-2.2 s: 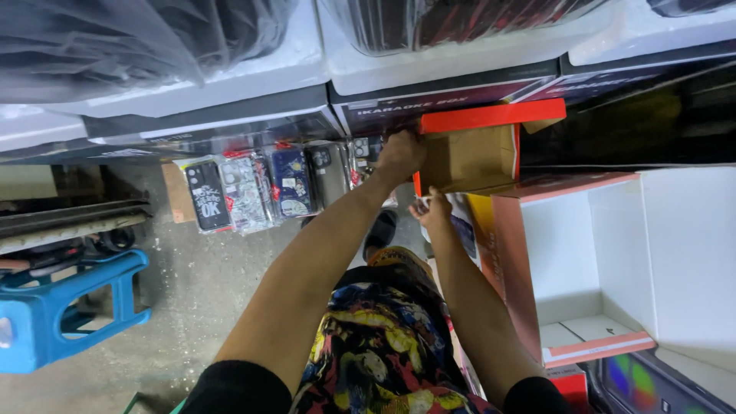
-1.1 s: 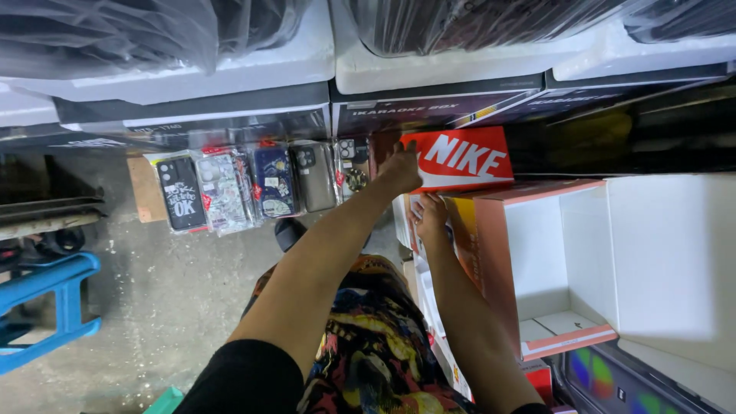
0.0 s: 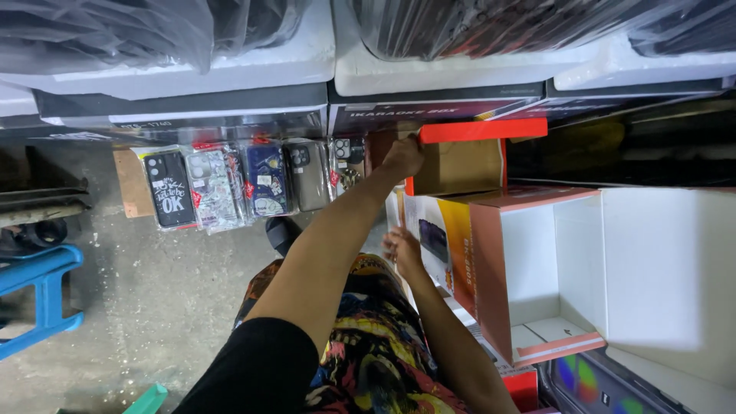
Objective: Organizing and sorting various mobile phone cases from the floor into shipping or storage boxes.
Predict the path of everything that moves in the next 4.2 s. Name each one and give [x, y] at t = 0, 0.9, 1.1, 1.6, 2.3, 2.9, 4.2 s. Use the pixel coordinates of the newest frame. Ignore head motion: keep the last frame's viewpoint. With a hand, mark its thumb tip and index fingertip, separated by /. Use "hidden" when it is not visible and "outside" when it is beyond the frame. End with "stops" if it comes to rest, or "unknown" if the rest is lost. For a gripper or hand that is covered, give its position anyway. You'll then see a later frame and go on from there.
red Nike shoebox: [459, 158] [468, 154] [474, 154] [469, 154] [436, 157] [436, 161] [430, 176]
left hand: [422, 149]/[417, 143] [445, 137]/[435, 122] [450, 140]/[443, 130] [438, 141]/[432, 126] [399, 148]/[379, 125] [405, 150]/[389, 130] [370, 230]/[353, 199]
right hand: [391, 233]/[393, 224] [395, 247]/[395, 242] [393, 249]/[393, 243] [395, 250]/[396, 245] [390, 249]/[390, 243] [389, 249]/[390, 243] [400, 217]/[395, 216]

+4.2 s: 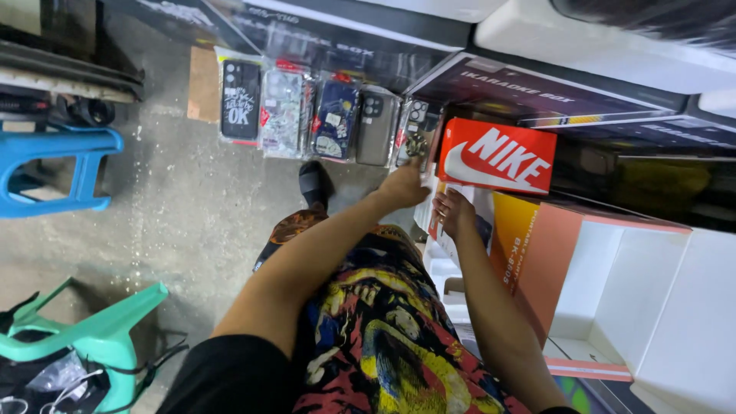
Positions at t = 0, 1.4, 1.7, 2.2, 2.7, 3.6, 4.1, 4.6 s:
red Nike shoebox: [497, 156] [529, 169] [523, 154] stops
left hand: [428, 191]/[419, 155] [300, 216]/[292, 209] [300, 210]/[293, 203] [292, 178]/[294, 180] [272, 150]/[243, 132] [264, 152]/[230, 123] [273, 197]/[252, 181] [284, 211]/[267, 196]
right hand: [451, 190]/[446, 188] [493, 183]/[486, 174] [492, 189]/[476, 185] [390, 199]/[390, 193] [379, 207]/[380, 202] [396, 179]/[407, 176] [417, 142]/[456, 160] [420, 153]/[428, 157]

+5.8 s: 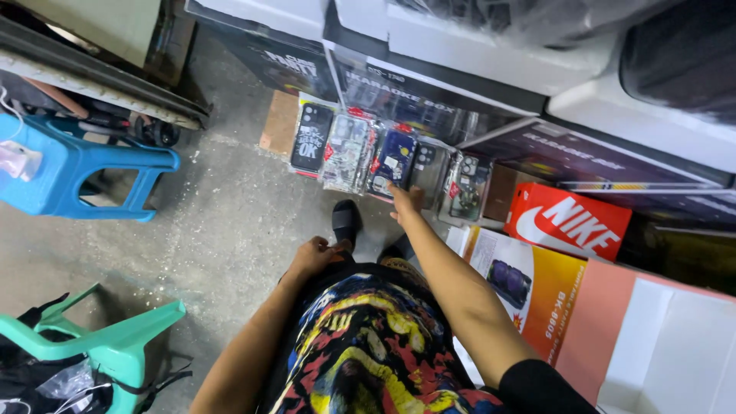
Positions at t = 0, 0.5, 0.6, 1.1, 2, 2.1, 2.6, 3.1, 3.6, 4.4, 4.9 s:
packaged navy astronaut phone case: [393, 162] [398, 162] [401, 164] [409, 182] [425, 188] [423, 189] [395, 205] [395, 208] [393, 179] [386, 201] [382, 180]
left hand: [340, 248]/[326, 242] [325, 245]/[317, 239] [331, 240]/[323, 233] [374, 216]/[371, 213] [409, 195]/[420, 187] [408, 197]/[418, 190] [386, 194]/[396, 203] [379, 182]/[390, 190] [390, 183]/[401, 187] [379, 159]/[382, 155] [356, 136]/[384, 136]
right hand: [387, 182]/[406, 186] [393, 181]/[397, 186] [399, 184]/[400, 186] [415, 207]/[417, 208] [441, 186]/[436, 185] [441, 185]/[435, 186] [394, 216]/[400, 199] [398, 217]/[399, 207] [387, 219]/[395, 198] [398, 221]/[401, 214] [408, 219]/[401, 206]

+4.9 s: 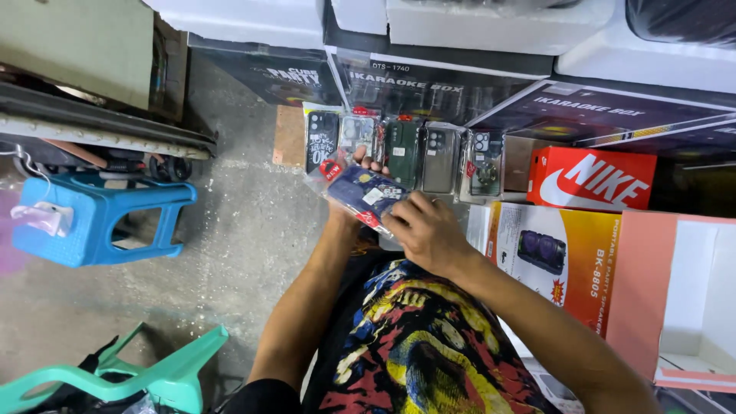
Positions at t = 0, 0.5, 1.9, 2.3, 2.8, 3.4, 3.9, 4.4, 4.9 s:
packaged navy astronaut phone case: [366, 194] [385, 193] [427, 174] [424, 182] [424, 183] [411, 209] [405, 169] [397, 174] [404, 182]
left hand: [335, 155]/[361, 150] [343, 151]/[380, 139] [376, 146]/[373, 140] [370, 157]/[371, 144] [367, 156]/[378, 149] [367, 171]/[372, 173] [365, 166]/[365, 162] [385, 177]/[391, 154] [388, 179]/[376, 157]
right hand: [398, 229]/[388, 217] [415, 230]/[405, 219] [454, 189]/[448, 175] [464, 199]/[448, 191] [463, 200]/[448, 189] [450, 214]/[442, 207] [428, 200]/[429, 185] [420, 224]/[400, 207] [430, 213]/[432, 190]

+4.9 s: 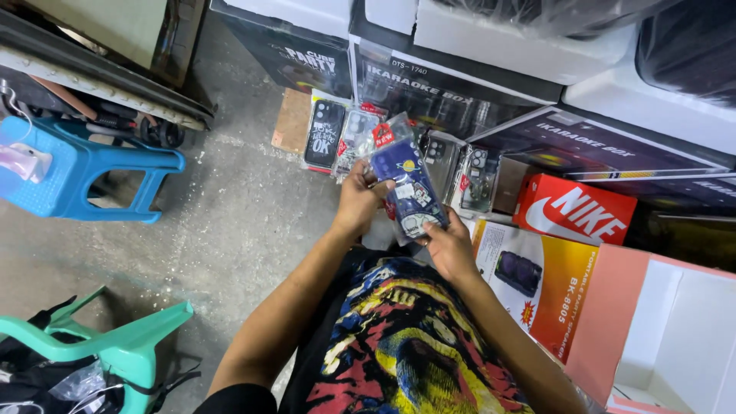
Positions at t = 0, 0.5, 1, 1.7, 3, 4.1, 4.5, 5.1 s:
packaged navy astronaut phone case: [408, 187] [410, 207] [407, 211] [411, 208] [412, 202] [411, 184] [419, 177] [417, 157]
left hand: [393, 182]/[385, 158] [403, 201]/[400, 161] [400, 185]/[403, 155] [404, 168]/[402, 173] [399, 158]/[399, 163] [381, 151]/[387, 151] [393, 167]/[397, 166] [397, 200]/[399, 194]
right hand: [429, 222]/[433, 200] [430, 220]/[435, 201] [422, 225]/[436, 196] [423, 201]/[433, 181] [444, 175]/[436, 175] [431, 202]/[429, 188] [438, 198]/[435, 185] [426, 208]/[426, 191]

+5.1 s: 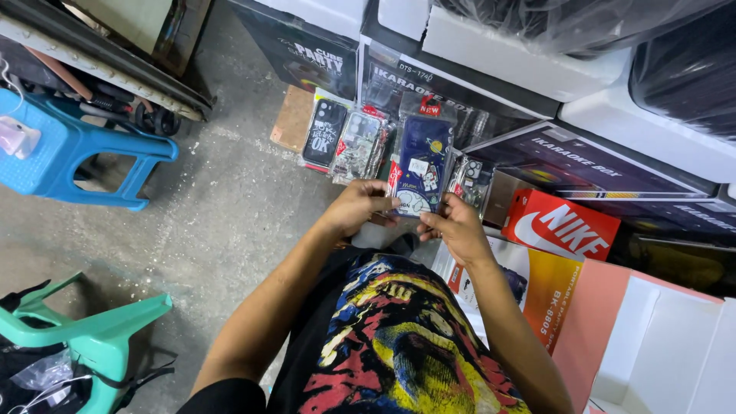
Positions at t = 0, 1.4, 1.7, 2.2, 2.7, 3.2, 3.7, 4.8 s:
packaged navy astronaut phone case: [421, 162] [412, 207] [423, 214] [448, 193] [482, 195] [491, 198] [507, 199] [534, 200]
left hand: [398, 202]/[400, 197] [380, 152]/[387, 156] [401, 157]/[406, 162] [442, 182]/[442, 174] [441, 187]/[444, 171] [443, 182]/[446, 172] [455, 187]/[465, 183] [477, 168]/[479, 179]
right hand: [426, 213]/[427, 196] [430, 220]/[429, 216] [444, 173]/[442, 168] [493, 156]/[494, 154] [542, 201]/[542, 196] [531, 205]/[533, 197] [516, 208]/[518, 194] [516, 211]/[531, 193]

